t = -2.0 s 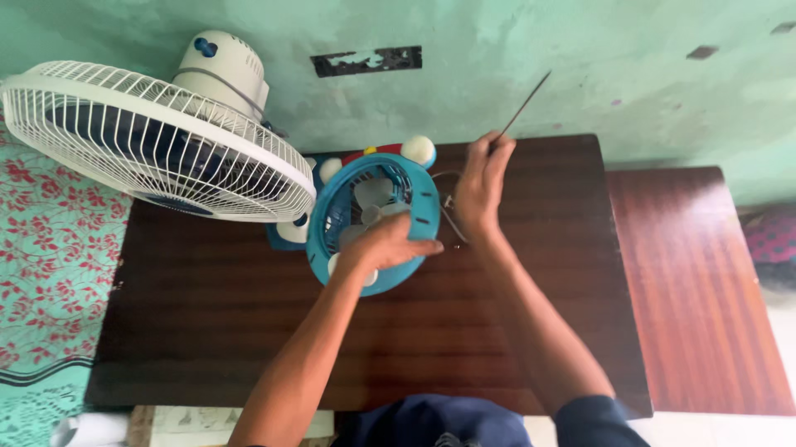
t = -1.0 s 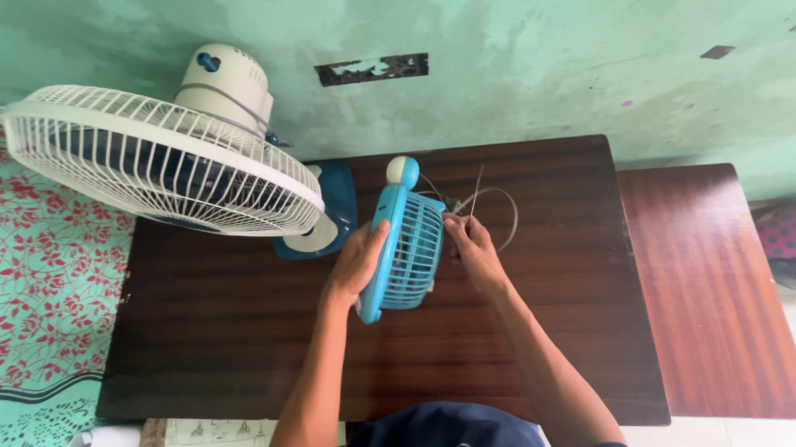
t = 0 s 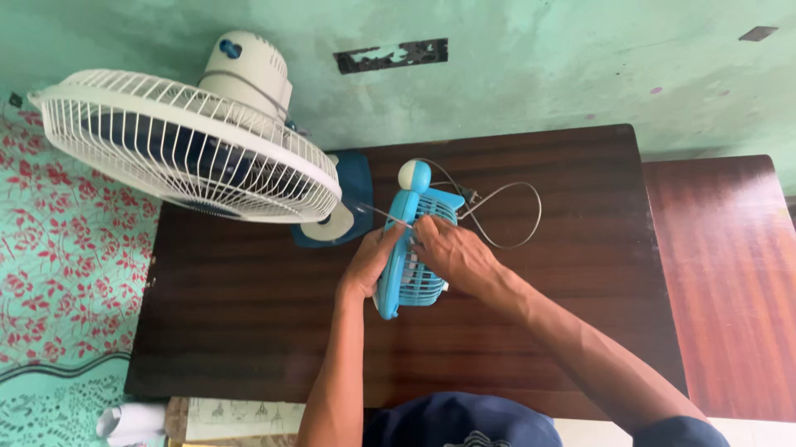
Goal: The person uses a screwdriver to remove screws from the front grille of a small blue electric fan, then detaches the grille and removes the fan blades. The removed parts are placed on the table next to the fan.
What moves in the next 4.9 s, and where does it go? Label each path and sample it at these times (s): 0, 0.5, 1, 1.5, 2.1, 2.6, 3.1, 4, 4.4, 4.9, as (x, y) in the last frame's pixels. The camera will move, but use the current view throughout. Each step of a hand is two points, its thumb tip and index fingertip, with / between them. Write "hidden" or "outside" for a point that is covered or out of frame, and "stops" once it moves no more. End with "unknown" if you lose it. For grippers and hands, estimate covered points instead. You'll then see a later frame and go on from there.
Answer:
small blue cartoon fan: (413, 248) (411, 246) (392, 243) (389, 242) (388, 243) (388, 247) (382, 245) (395, 247) stops
thin dark-handled screwdriver: (405, 225) (449, 244) (415, 247) (406, 249) (407, 248) (399, 254) (416, 239) (435, 245) stops
left hand: (398, 221)/(414, 239) (376, 204)/(405, 226) (349, 202)/(375, 223) (350, 198)/(359, 225) (351, 203)/(347, 214) (351, 205)/(368, 231) (368, 225)/(368, 212) (364, 225)/(370, 207) (365, 223)/(379, 219) (365, 222)/(381, 219)
right hand: (416, 251)/(427, 234) (468, 252)/(459, 243) (425, 259)/(415, 246) (409, 257)/(400, 242) (408, 253)/(399, 246) (403, 250)/(391, 261) (410, 246)/(409, 248) (450, 227)/(447, 223) (463, 234)/(463, 217) (460, 249)/(463, 228)

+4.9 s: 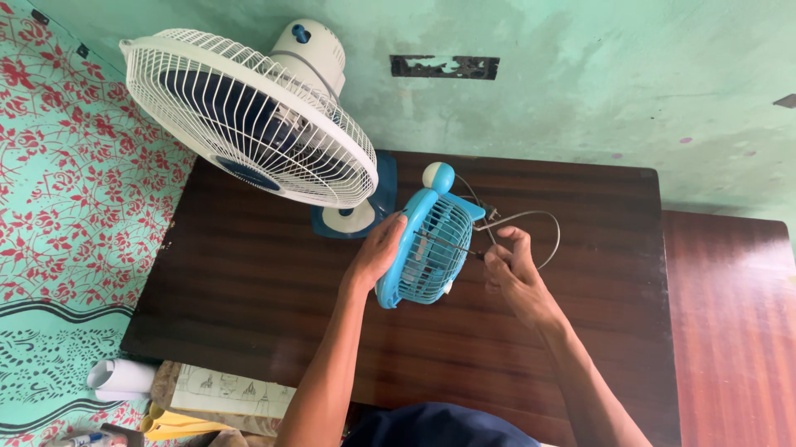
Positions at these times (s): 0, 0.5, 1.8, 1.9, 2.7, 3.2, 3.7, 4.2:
small blue cartoon fan: (425, 243) (428, 245) (436, 245) (434, 246) (418, 248) (428, 230) (450, 222) (470, 238)
thin dark-handled screwdriver: (469, 252) (474, 251) (484, 254) (493, 251) (498, 250) (533, 239) (575, 203) (541, 248)
left hand: (402, 215)/(415, 216) (405, 218)/(420, 225) (422, 230)/(429, 236) (423, 234)/(433, 237) (436, 226)/(439, 230) (495, 233)/(481, 237) (512, 241)/(489, 259) (471, 218)/(478, 248)
right hand: (491, 257)/(496, 237) (498, 254)/(504, 241) (508, 253)/(510, 244) (511, 253)/(519, 242) (515, 268)/(500, 252) (529, 233)/(532, 237) (552, 212)/(548, 216) (520, 243)/(512, 247)

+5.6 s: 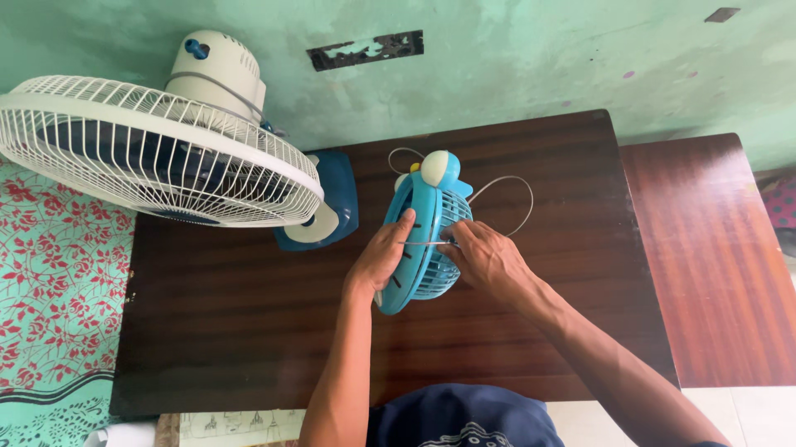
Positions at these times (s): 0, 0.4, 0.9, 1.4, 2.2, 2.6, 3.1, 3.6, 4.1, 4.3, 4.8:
small blue cartoon fan: (422, 236) (421, 242) (413, 234) (411, 246) (395, 273) (385, 261) (368, 275) (420, 232) (441, 170) (427, 183) (422, 166)
thin dark-handled screwdriver: (442, 242) (442, 239) (462, 252) (450, 239) (501, 210) (495, 211) (485, 195) (509, 178) (541, 153) (536, 163) (536, 147)
left hand: (409, 208)/(432, 234) (421, 228)/(433, 242) (423, 211)/(436, 216) (406, 210)/(433, 216) (380, 232)/(395, 216) (367, 243)/(376, 223) (346, 276)/(348, 263) (403, 230)/(397, 213) (409, 235)/(405, 222) (390, 253)/(379, 228) (351, 188)/(337, 165)
right hand: (442, 249)/(449, 238) (444, 247)/(449, 232) (445, 270)/(456, 227) (446, 248)/(461, 204) (502, 214)/(491, 200) (491, 217)/(477, 208) (480, 206)/(468, 191) (460, 234)/(440, 250) (495, 169)/(491, 162) (485, 176)/(487, 161) (511, 154)/(496, 130)

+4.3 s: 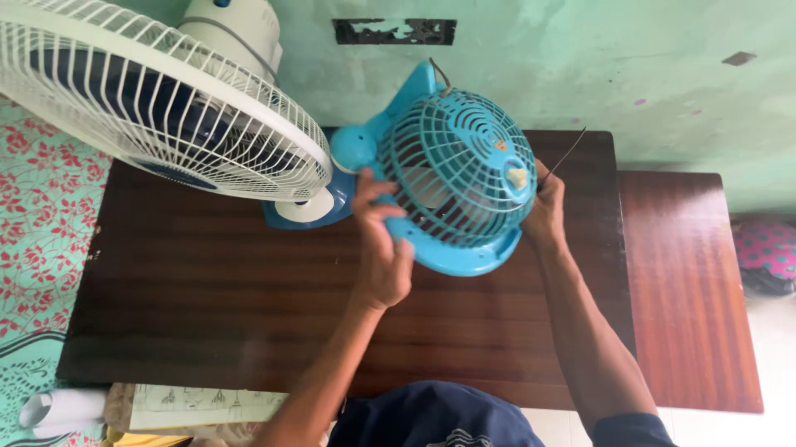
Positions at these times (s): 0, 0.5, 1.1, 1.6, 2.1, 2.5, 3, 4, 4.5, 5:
small blue cartoon fan: (448, 171) (443, 154) (451, 132) (414, 156) (387, 171) (380, 184) (389, 193) (399, 244) (384, 265) (389, 268)
thin dark-handled screwdriver: (553, 169) (557, 153) (530, 183) (490, 200) (458, 201) (435, 240) (453, 243) (468, 209) (410, 233) (435, 251)
left hand: (407, 234)/(400, 207) (370, 164)/(357, 140) (435, 121)/(404, 79) (426, 158)/(411, 123) (407, 174)/(392, 142) (401, 181)/(385, 149) (402, 189)/(385, 157) (371, 235)/(358, 206) (368, 248)/(337, 194) (355, 200)/(369, 202)
right hand: (501, 175)/(505, 161) (531, 156)/(521, 130) (502, 196)/(493, 171) (466, 210)/(465, 208) (453, 214)/(454, 210) (435, 246)/(433, 242) (461, 249)/(463, 248) (477, 226)/(463, 215) (418, 247)/(411, 231) (440, 258)/(429, 239)

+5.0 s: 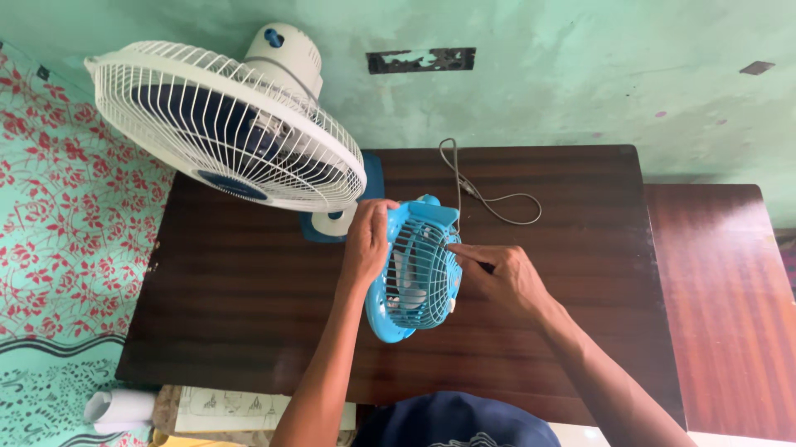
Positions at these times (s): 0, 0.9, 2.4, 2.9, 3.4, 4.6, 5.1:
small blue cartoon fan: (414, 269) (428, 266) (432, 267) (431, 270) (432, 270) (427, 269) (421, 270)
thin dark-handled screwdriver: (458, 252) (455, 247) (471, 249) (474, 240) (477, 247) (472, 239) (468, 245)
left hand: (383, 206)/(395, 208) (403, 208)/(416, 206) (422, 205)/(433, 201) (444, 237)/(445, 223) (450, 241)/(443, 231) (434, 234)/(428, 226) (402, 205)/(408, 189)
right hand: (462, 259)/(452, 241) (461, 249)/(444, 253) (482, 243)/(469, 252) (484, 235)/(483, 224) (484, 241)/(474, 264) (500, 223)/(488, 224) (486, 236)/(486, 225)

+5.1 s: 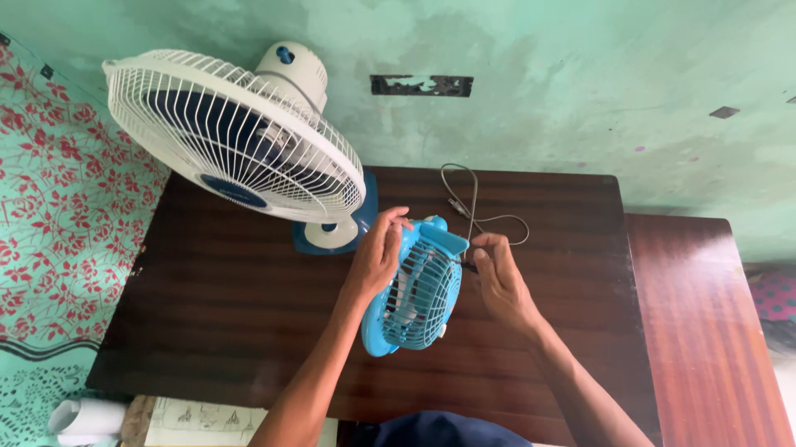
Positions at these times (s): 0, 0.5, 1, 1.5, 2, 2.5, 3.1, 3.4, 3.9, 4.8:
small blue cartoon fan: (414, 287) (412, 289) (408, 289) (406, 292) (413, 291) (412, 292) (416, 290) (421, 292) stops
thin dark-handled screwdriver: (460, 263) (464, 260) (457, 262) (456, 269) (463, 269) (467, 273) (467, 265) (475, 283) (476, 278) (469, 273)
left hand: (397, 223)/(404, 207) (401, 228)/(408, 225) (390, 228)/(399, 227) (383, 225)/(403, 231) (389, 225)/(412, 231) (391, 224)/(412, 231) (397, 221)/(414, 225) (418, 222)/(432, 230) (437, 270)/(440, 239) (416, 274)/(425, 238)
right hand: (478, 256)/(477, 245) (491, 245)/(488, 243) (477, 257)/(483, 244) (474, 269)/(481, 250) (484, 276)/(491, 257) (491, 271)/(493, 262) (486, 272)/(487, 258) (477, 275)/(464, 293) (483, 278)/(478, 292) (467, 277)/(456, 274)

